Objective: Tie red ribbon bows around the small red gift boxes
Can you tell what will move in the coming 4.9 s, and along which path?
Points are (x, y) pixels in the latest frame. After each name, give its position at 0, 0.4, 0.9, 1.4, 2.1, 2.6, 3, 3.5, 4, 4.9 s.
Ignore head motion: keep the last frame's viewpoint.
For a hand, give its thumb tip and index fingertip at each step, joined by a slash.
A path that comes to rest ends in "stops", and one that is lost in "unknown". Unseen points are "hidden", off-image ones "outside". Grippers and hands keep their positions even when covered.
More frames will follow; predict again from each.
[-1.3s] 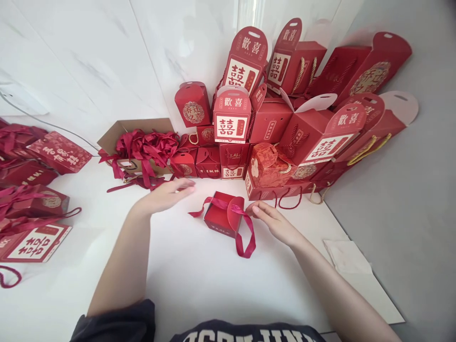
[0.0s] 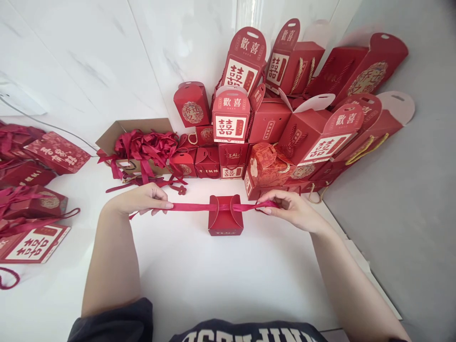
small red gift box: (225, 217) (228, 216) (246, 218) (238, 235) (235, 231) (235, 231) (238, 232) (239, 233) (238, 234) (241, 227)
red satin ribbon: (225, 206) (225, 204) (223, 204) (218, 195) (240, 194) (240, 197) (252, 189) (249, 186) (252, 204) (256, 197)
left hand: (172, 209)/(164, 216) (166, 194)/(157, 206) (177, 181)/(175, 176) (219, 174)/(212, 159) (243, 184)/(235, 190) (242, 184)/(233, 190) (230, 239)/(248, 204) (237, 238)/(246, 213) (239, 240)/(248, 225) (242, 223)/(248, 221)
right hand: (265, 209)/(260, 203) (284, 193)/(275, 193) (276, 172)/(275, 169) (260, 165)/(273, 130) (245, 171)/(239, 176) (241, 177)/(237, 177) (259, 164)/(259, 169) (259, 155)/(261, 164) (252, 189)/(254, 192) (269, 178)/(266, 189)

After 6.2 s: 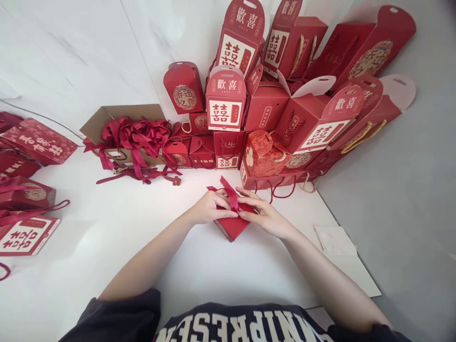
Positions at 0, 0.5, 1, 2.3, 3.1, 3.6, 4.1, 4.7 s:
red satin ribbon: (232, 198) (242, 198) (270, 191) (233, 197) (241, 207) (233, 213) (214, 222) (226, 219)
right hand: (240, 215)/(231, 203) (246, 194)/(245, 199) (293, 180)/(297, 186) (232, 198)/(232, 203) (251, 208)/(265, 214) (206, 242)/(207, 250) (224, 203)/(222, 204) (241, 220)/(248, 220)

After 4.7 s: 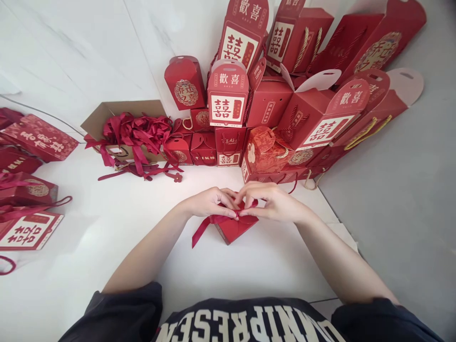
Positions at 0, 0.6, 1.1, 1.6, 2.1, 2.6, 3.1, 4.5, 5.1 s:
red satin ribbon: (228, 215) (237, 219) (239, 218) stops
left hand: (236, 217)/(241, 218) (237, 220)/(240, 221) (231, 211)/(234, 211) stops
right hand: (243, 216)/(250, 215) (242, 230)/(245, 228) (240, 208)/(234, 208) (240, 208)/(236, 209) (242, 208)/(238, 207) (242, 209)/(238, 209) (243, 207)/(242, 208) (245, 204)/(239, 202) (241, 210)/(242, 208)

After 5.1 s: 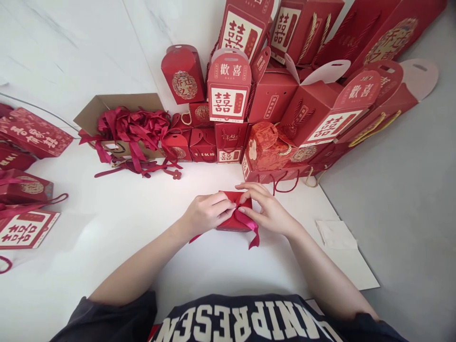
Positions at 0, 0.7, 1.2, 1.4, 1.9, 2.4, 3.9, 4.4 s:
red satin ribbon: (242, 215) (241, 214) (242, 214) (240, 209) (241, 208) (241, 210) (243, 208) (235, 206)
left hand: (231, 208)/(233, 209) (231, 208)/(233, 209) (231, 208)/(234, 209) (231, 208)/(234, 209) (231, 207)/(234, 209) (231, 208)/(234, 209) (228, 206)/(233, 204) (225, 211)/(217, 211)
right hand: (242, 209)/(242, 206) (242, 206)/(240, 203) (247, 205)/(238, 206) (247, 205)/(240, 201) (248, 201)/(243, 196) (245, 196)/(243, 195) (253, 211)/(257, 214) (255, 205)/(259, 215)

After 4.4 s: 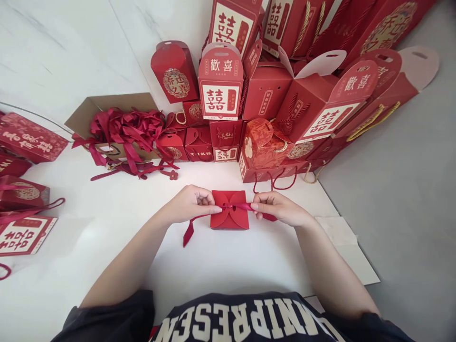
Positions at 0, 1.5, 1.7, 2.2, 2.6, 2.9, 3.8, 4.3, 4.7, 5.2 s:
red satin ribbon: (232, 206) (224, 210) (228, 205) (225, 205) (223, 206) (220, 210) (222, 207) (226, 206) (224, 210) (222, 209)
left hand: (221, 212)/(213, 212) (201, 219)/(199, 221) (208, 219)/(209, 219) (222, 207)/(222, 210) (224, 212)/(225, 206) (225, 213)/(228, 204) (227, 211)/(218, 204) (207, 200)/(206, 195) (214, 222)/(205, 226) (199, 217)/(198, 224)
right hand: (251, 205)/(256, 215) (246, 206)/(251, 213) (245, 204)/(251, 211) (243, 202)/(248, 210) (250, 208)/(249, 211) (232, 212)/(221, 206) (230, 202)/(227, 205) (256, 196)/(255, 211) (239, 201)/(243, 213) (242, 205)/(249, 212)

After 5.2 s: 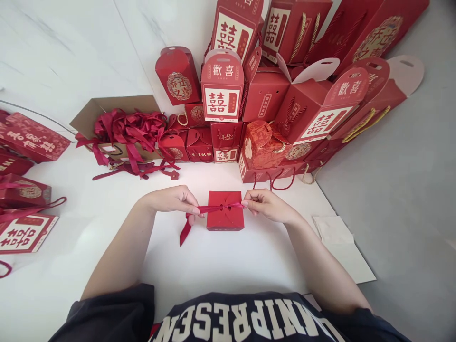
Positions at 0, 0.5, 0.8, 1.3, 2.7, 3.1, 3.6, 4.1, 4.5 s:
left hand: (200, 214)/(199, 222) (216, 201)/(221, 204) (221, 203)/(223, 204) (220, 213)/(222, 215) (222, 207)/(224, 208) (206, 205)/(193, 214) (206, 219)/(196, 219) (195, 220)/(189, 220) (209, 209)/(209, 212)

